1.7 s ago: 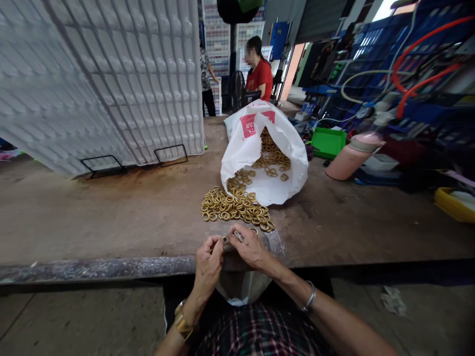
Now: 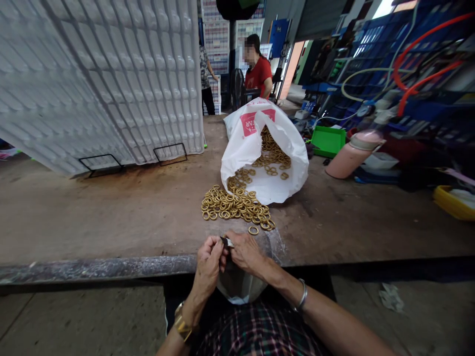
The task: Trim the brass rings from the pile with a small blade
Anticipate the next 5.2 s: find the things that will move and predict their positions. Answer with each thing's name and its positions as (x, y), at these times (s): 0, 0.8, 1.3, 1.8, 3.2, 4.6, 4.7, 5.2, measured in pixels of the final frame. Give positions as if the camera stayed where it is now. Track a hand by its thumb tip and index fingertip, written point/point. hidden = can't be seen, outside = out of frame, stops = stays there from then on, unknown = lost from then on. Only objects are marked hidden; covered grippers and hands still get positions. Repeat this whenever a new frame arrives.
small blade with white wrapped handle: (228, 242) (255, 230) (235, 243) (238, 234) (237, 235) (230, 244) (230, 245) (233, 235)
brass ring: (253, 230) (238, 236) (227, 241) (225, 239) (224, 240) (225, 243) (224, 244) (225, 248)
left hand: (223, 239)/(223, 248) (224, 242)/(224, 237) (226, 239)/(226, 241) (224, 240)/(224, 240) (223, 242)/(223, 249) (224, 244)/(224, 251) (224, 244)/(223, 251) (223, 250)/(223, 259)
right hand: (233, 246)/(227, 243) (253, 230)/(254, 228) (233, 243)/(229, 240) (228, 234)/(228, 241) (230, 237)/(227, 243) (236, 251)/(228, 248) (236, 252)/(228, 248) (241, 239)/(235, 236)

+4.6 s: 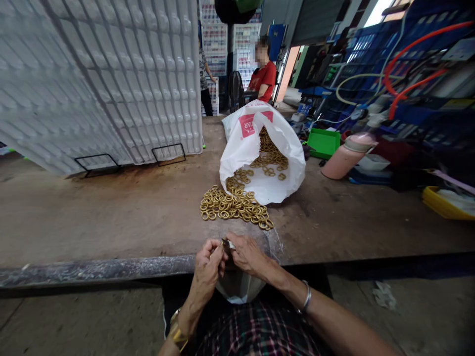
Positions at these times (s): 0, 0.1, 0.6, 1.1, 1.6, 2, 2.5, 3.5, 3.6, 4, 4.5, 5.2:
small blade with white wrapped handle: (229, 244) (229, 245) (231, 235) (239, 186) (239, 195) (240, 201) (227, 230) (228, 228) (230, 229) (237, 224) (239, 235) (240, 230)
handful of brass rings: hidden hidden hidden (211, 258) (210, 257) (211, 258) (212, 267) (214, 269) (214, 269) (208, 263) hidden hidden
left hand: (224, 243)/(223, 251) (223, 244)/(223, 251) (223, 250)/(222, 258) (215, 239)/(217, 237) (211, 238)/(216, 239) (212, 239)/(215, 240) (214, 245)/(216, 248) (215, 249)/(222, 254) (215, 248)/(220, 253) (213, 239)/(210, 238) (228, 233)/(225, 236) (230, 236)/(231, 242)
right hand: (235, 251)/(227, 248) (234, 252)/(227, 248) (240, 240)/(234, 236) (238, 188)/(238, 186) (239, 197)/(236, 194) (244, 205)/(237, 200) (234, 234)/(226, 229) (237, 234)/(228, 227) (237, 232)/(228, 226) (233, 225)/(228, 224) (232, 235)/(233, 240) (231, 230)/(235, 239)

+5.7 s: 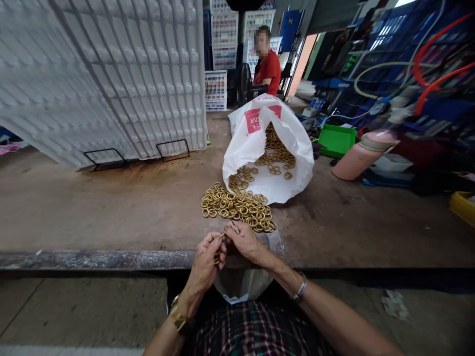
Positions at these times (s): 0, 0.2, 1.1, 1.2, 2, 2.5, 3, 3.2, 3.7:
small blade with white wrapped handle: (235, 227) (234, 228) (226, 223) (226, 216) (224, 220) (227, 233) (227, 228) (226, 228) (224, 236)
handful of brass rings: (217, 259) (215, 258) (212, 263) (209, 260) (204, 257) hidden hidden hidden (209, 258)
brass ring: (223, 234) (221, 235) (219, 238) (213, 242) hidden hidden hidden hidden hidden
left hand: (222, 236)/(222, 242) (219, 236)/(219, 242) (215, 240)/(216, 249) (212, 238)/(214, 246) (208, 236)/(208, 240) (210, 231)/(210, 234) (215, 234)/(216, 240) (214, 234)/(216, 242) (211, 235)/(213, 242)
right hand: (225, 228)/(229, 239) (225, 227)/(226, 237) (233, 228)/(228, 224) (231, 221)/(228, 216) (225, 222)/(222, 218) (221, 233)/(218, 233) (217, 228)/(222, 235) (216, 228)/(221, 236) (222, 237)/(218, 239)

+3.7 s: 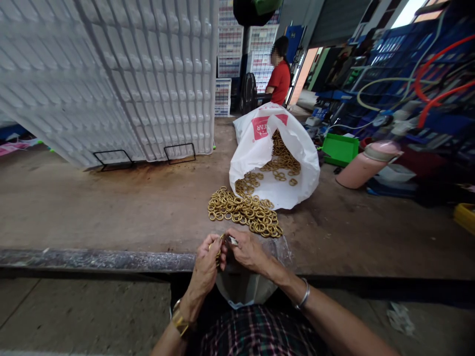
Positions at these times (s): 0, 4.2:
small blade with white wrapped handle: (232, 240) (230, 255)
left hand: (221, 238)/(222, 245) (210, 225)/(211, 232)
right hand: (230, 241)/(225, 242) (238, 260)/(231, 257)

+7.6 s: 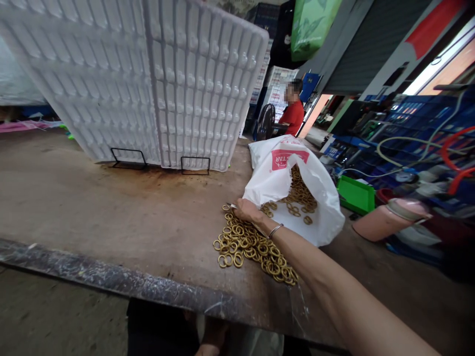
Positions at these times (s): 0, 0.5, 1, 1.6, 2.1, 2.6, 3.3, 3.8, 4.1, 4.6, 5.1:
small blade with white wrapped handle: (233, 206) (221, 204) (234, 213) (260, 276) (256, 289) (253, 286) (237, 300) (238, 263) (239, 265) (264, 261) (266, 267)
brass ring: hidden hidden hidden (252, 297) (245, 299) (242, 297) (241, 307) (234, 302) (231, 305) hidden hidden
right hand: (235, 208)/(235, 209) (225, 209)/(226, 207) (230, 217)/(226, 219) (254, 298)/(251, 289) (246, 289)/(251, 300) (246, 287)/(244, 301) (242, 303)/(233, 296) (242, 268)/(240, 259) (246, 270)/(241, 261) (257, 258)/(257, 267) (255, 264)/(260, 277)

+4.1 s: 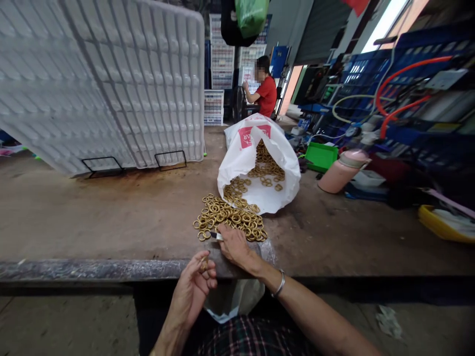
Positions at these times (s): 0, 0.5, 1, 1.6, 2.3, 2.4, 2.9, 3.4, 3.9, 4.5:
small blade with white wrapped handle: (217, 236) (235, 227) (234, 231) (232, 229) (223, 242) (223, 239) stops
brass ring: hidden (224, 233) (224, 238) (222, 238) (221, 242) (220, 242) (218, 240) (216, 245) stops
left hand: (205, 259)/(206, 253) (218, 239)/(216, 239) unknown
right hand: (223, 239)/(219, 233) (229, 226)/(229, 233) (225, 230)/(230, 240) (225, 230)/(225, 238) (228, 244)/(222, 243) (229, 243)/(223, 241) (218, 239)/(221, 249) (218, 233)/(217, 238) (217, 234)/(213, 237) (215, 238)/(211, 239)

